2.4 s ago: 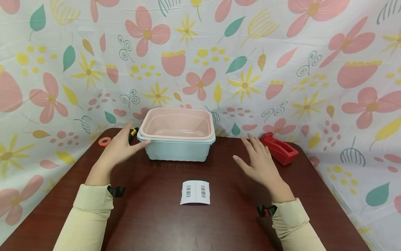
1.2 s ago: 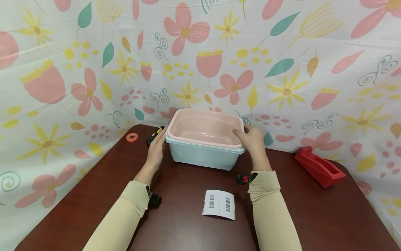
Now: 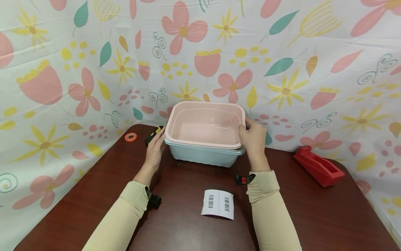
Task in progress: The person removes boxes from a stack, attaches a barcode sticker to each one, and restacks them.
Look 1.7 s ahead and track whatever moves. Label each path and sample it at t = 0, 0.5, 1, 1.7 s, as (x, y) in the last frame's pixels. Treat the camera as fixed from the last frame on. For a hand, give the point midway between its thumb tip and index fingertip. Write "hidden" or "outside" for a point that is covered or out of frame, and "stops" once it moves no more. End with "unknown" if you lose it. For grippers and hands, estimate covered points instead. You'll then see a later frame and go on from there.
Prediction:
pink plastic tubs, nested: (206, 125) (206, 125) (209, 112) (245, 113)
right hand: (249, 121) (250, 118) (259, 109) (308, 115)

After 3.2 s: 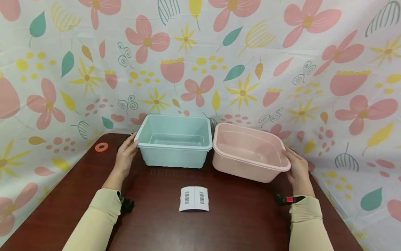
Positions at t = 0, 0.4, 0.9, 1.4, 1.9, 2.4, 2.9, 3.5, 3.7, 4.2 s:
right hand: (289, 147) (287, 147) (285, 146) (285, 146) (285, 145) (290, 145) (297, 143) (286, 144) (255, 155) (208, 183)

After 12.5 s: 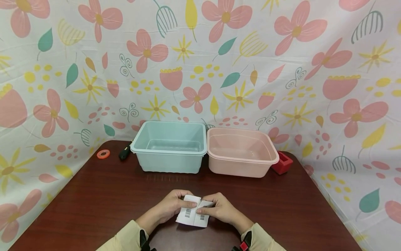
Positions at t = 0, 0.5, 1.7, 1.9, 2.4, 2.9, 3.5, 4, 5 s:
white barcode label sheet: (194, 213) (195, 212) (196, 216) (196, 216) (197, 216) (198, 213) (201, 208) (202, 207) (208, 197)
white barcode sticker: (187, 213) (188, 211) hidden hidden hidden hidden (194, 198) (194, 194) (192, 187)
left hand: (203, 204) (203, 203) (205, 199) (205, 200) (204, 199) (202, 195) (200, 192) (197, 190) (193, 185)
right hand: (204, 211) (205, 209) (205, 203) (205, 203) (205, 204) (207, 202) (209, 200) (211, 198) (219, 191)

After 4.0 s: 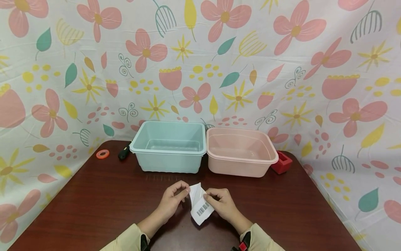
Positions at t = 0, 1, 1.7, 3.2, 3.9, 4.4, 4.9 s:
white barcode label sheet: (201, 206) (207, 196) (214, 190) (218, 204) (213, 204) stops
white barcode sticker: (193, 194) (192, 187) (193, 184) (195, 193) (202, 197) stops
right hand: (210, 198) (218, 191) (226, 186) (227, 188) (212, 198) (216, 195) (217, 194)

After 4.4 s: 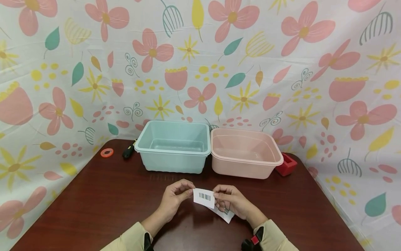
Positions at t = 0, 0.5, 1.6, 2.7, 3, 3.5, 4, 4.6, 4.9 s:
white barcode sticker: (204, 197) (204, 197) (178, 171) (173, 164) stops
left hand: (201, 189) (201, 188) (175, 167) (170, 160) stops
right hand: (221, 196) (221, 195) (194, 169) (187, 163) stops

